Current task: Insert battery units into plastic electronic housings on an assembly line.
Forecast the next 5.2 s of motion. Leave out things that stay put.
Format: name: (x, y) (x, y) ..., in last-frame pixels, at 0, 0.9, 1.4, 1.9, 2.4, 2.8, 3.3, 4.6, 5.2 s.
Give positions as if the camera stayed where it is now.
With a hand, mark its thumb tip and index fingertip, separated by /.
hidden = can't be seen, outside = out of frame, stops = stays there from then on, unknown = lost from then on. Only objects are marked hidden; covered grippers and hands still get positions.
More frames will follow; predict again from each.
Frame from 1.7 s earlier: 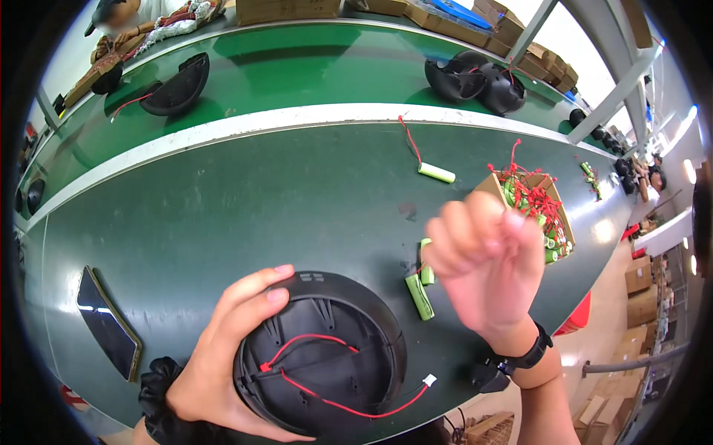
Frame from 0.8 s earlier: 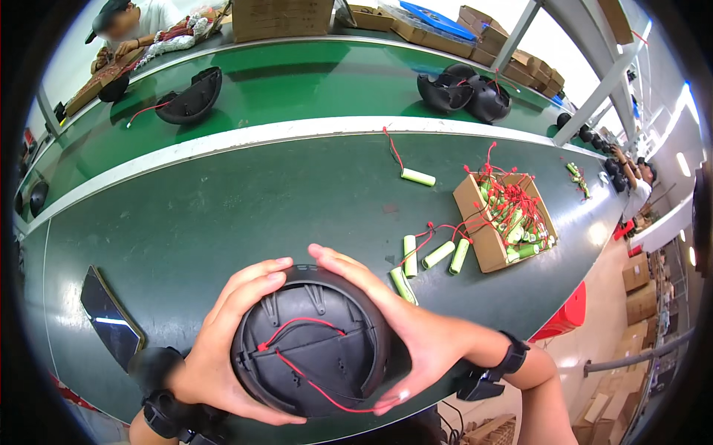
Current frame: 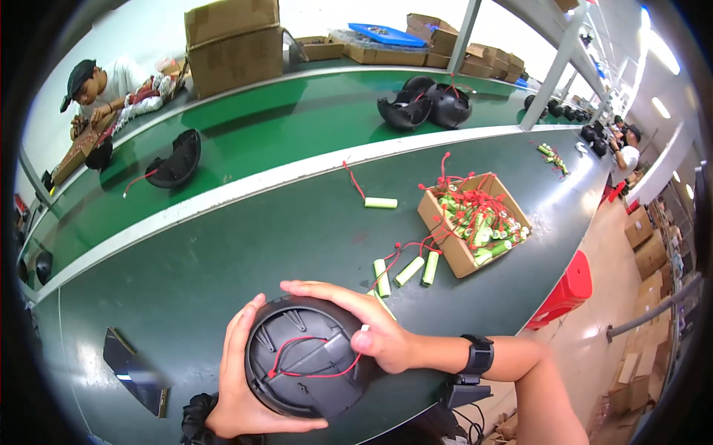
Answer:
round black housing with red wires: (309, 356) (259, 118) (276, 121) stops
black half shell with speaker: (403, 111) (403, 111) (413, 106) (361, 104) (232, 361) (232, 355) (234, 345) (211, 392) (212, 399)
green battery with red lead: (379, 304) (379, 304) (379, 304) (379, 304) hidden hidden hidden (275, 351) (354, 285)
left hand: (322, 421)/(251, 306) (283, 372)/(218, 305) (283, 373)/(228, 308) (262, 359)/(230, 327) (239, 382)/(210, 306) (257, 381)/(256, 363) (254, 389)/(259, 377) (172, 373)/(192, 392) (197, 405)/(204, 417)
right hand: (355, 343)/(302, 283) (254, 147)/(307, 100) (392, 109)/(395, 103) (352, 92)/(372, 103) (242, 282)/(241, 320) (289, 373)/(293, 362) (217, 401)/(193, 361) (285, 359)/(274, 335) (352, 284)/(358, 273)

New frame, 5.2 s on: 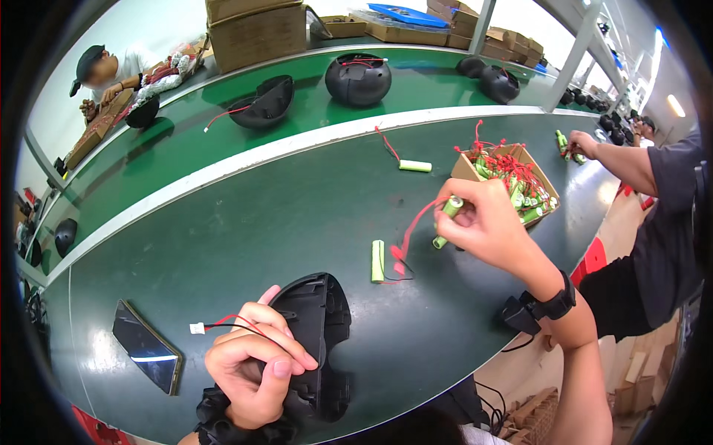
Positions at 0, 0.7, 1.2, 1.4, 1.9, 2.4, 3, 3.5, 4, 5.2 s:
black half shell with speaker: (312, 345) (304, 346) (309, 347) (309, 347) (312, 347) (319, 349) (324, 350) (333, 351) (314, 359) (326, 323)
green battery with red lead: (447, 221) (471, 235) (481, 226) (486, 222) (497, 211) (422, 286) (363, 303) (366, 315) (344, 323) hidden
left hand: (296, 354)/(294, 372) (275, 353)/(267, 368) (273, 354)/(266, 370) (271, 353)/(265, 369) (274, 356)/(266, 369) (297, 367)/(283, 379) (332, 380)/(328, 388) (348, 393)/(343, 398) (322, 384)/(327, 392) (353, 341)/(332, 352)
right hand: (442, 222)/(445, 213) (472, 259)/(462, 243) (464, 257)/(474, 252) (446, 269)/(462, 265) (469, 222)/(471, 198) (405, 263)/(384, 253) (378, 290)/(380, 283) (360, 304)/(360, 301) (344, 312)/(339, 308) (373, 273)/(364, 259)

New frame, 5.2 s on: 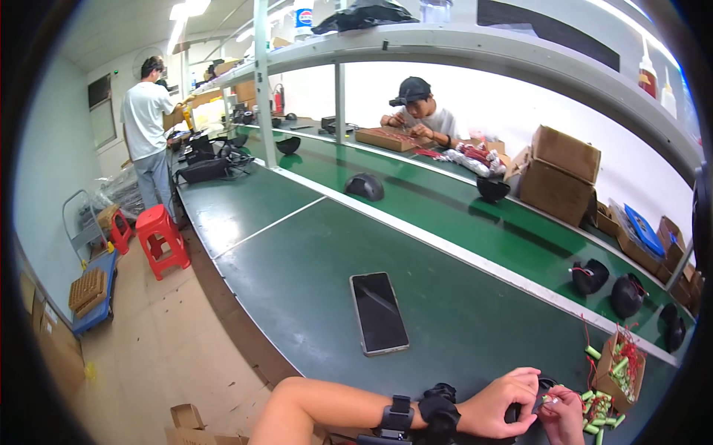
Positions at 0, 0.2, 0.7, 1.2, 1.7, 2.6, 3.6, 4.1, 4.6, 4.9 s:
black half shell with speaker: (530, 398) (529, 403) (496, 398) (509, 408) (505, 415) hidden hidden hidden hidden hidden
plain black half shell: (668, 315) (668, 315) (668, 315) (668, 315) (668, 315) (668, 315) (669, 312) (664, 312) (668, 355) hidden
green battery with red lead: hidden hidden hidden (509, 389) (524, 409) hidden hidden hidden hidden hidden
left hand: (530, 417)/(516, 416) (533, 421)/(516, 420) (497, 409)/(498, 416) (505, 413)/(491, 422) (501, 385)/(475, 397) (459, 370)/(455, 380) unknown
right hand: (547, 398)/(545, 389) (547, 396)/(544, 399) (522, 380)/(513, 400) (518, 376)/(505, 401) (530, 404)/(525, 375) unknown

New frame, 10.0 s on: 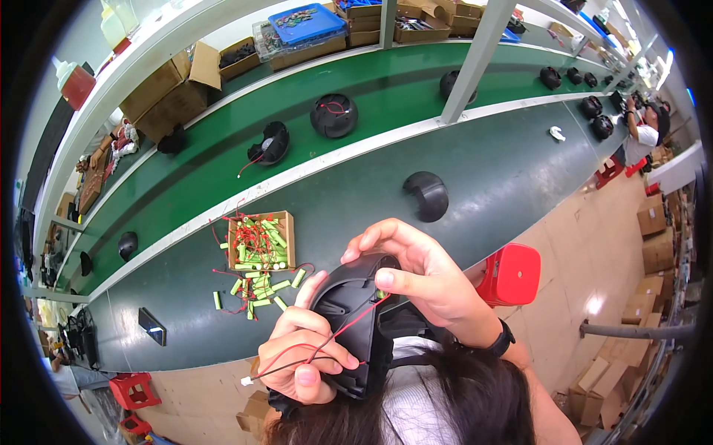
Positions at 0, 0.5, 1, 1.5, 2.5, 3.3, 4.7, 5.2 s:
black half shell with speaker: (356, 325) (362, 335) (369, 338) (302, 334) (234, 246) (271, 283) (329, 290) (328, 287)
plain black half shell: (427, 196) (427, 196) (427, 196) (427, 196) (423, 193) (314, 270) (410, 231) (410, 231)
green battery with red lead: (381, 293) (386, 298) (400, 301) (326, 288) (234, 216) (290, 249) (333, 270) (333, 270)
left hand: (307, 363)/(332, 369) (281, 362)/(325, 376) (309, 371)/(336, 387) (235, 358)/(271, 373) (170, 251)/(190, 268) (257, 306)/(276, 326) (354, 304)/(325, 292) (329, 284)/(331, 289)
right hand: (378, 286)/(362, 244) (383, 318)/(356, 267) (393, 322)/(369, 278) (318, 309)/(287, 259) (433, 187)/(451, 170) (341, 272)/(344, 218) (386, 268)/(376, 261) (380, 270)/(370, 263)

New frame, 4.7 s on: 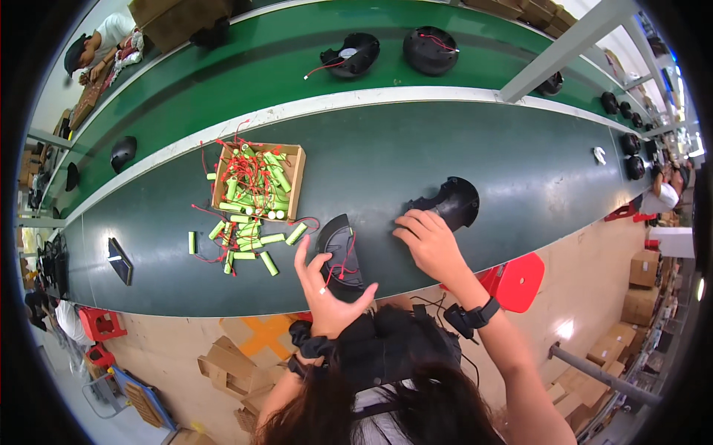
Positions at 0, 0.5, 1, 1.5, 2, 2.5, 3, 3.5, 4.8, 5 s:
black half shell with speaker: (340, 256) (339, 252) (339, 256) (341, 253) (352, 253) (356, 252) (354, 246) (348, 240) (353, 210) (357, 208)
plain black half shell: (448, 207) (448, 207) (438, 172) (424, 173) (385, 257) (384, 244) (386, 244) (383, 236) (386, 207) (387, 207)
left hand: (367, 279)/(335, 258) (341, 248)/(341, 254) (329, 246)/(329, 255) (327, 246)/(327, 256) (342, 242)/(342, 250) (348, 242)/(347, 253) (355, 245)/(351, 256) (379, 257)/(335, 227) (385, 243)/(338, 184) (387, 241)/(343, 178)
right hand: (410, 243)/(401, 231) (402, 243)/(394, 232) (442, 199)/(461, 161) (432, 199)/(447, 150) (384, 247)/(377, 218) (378, 232)/(370, 209) (392, 237)/(372, 207) (390, 212)/(355, 200) (380, 234)/(373, 161) (380, 233)/(378, 162)

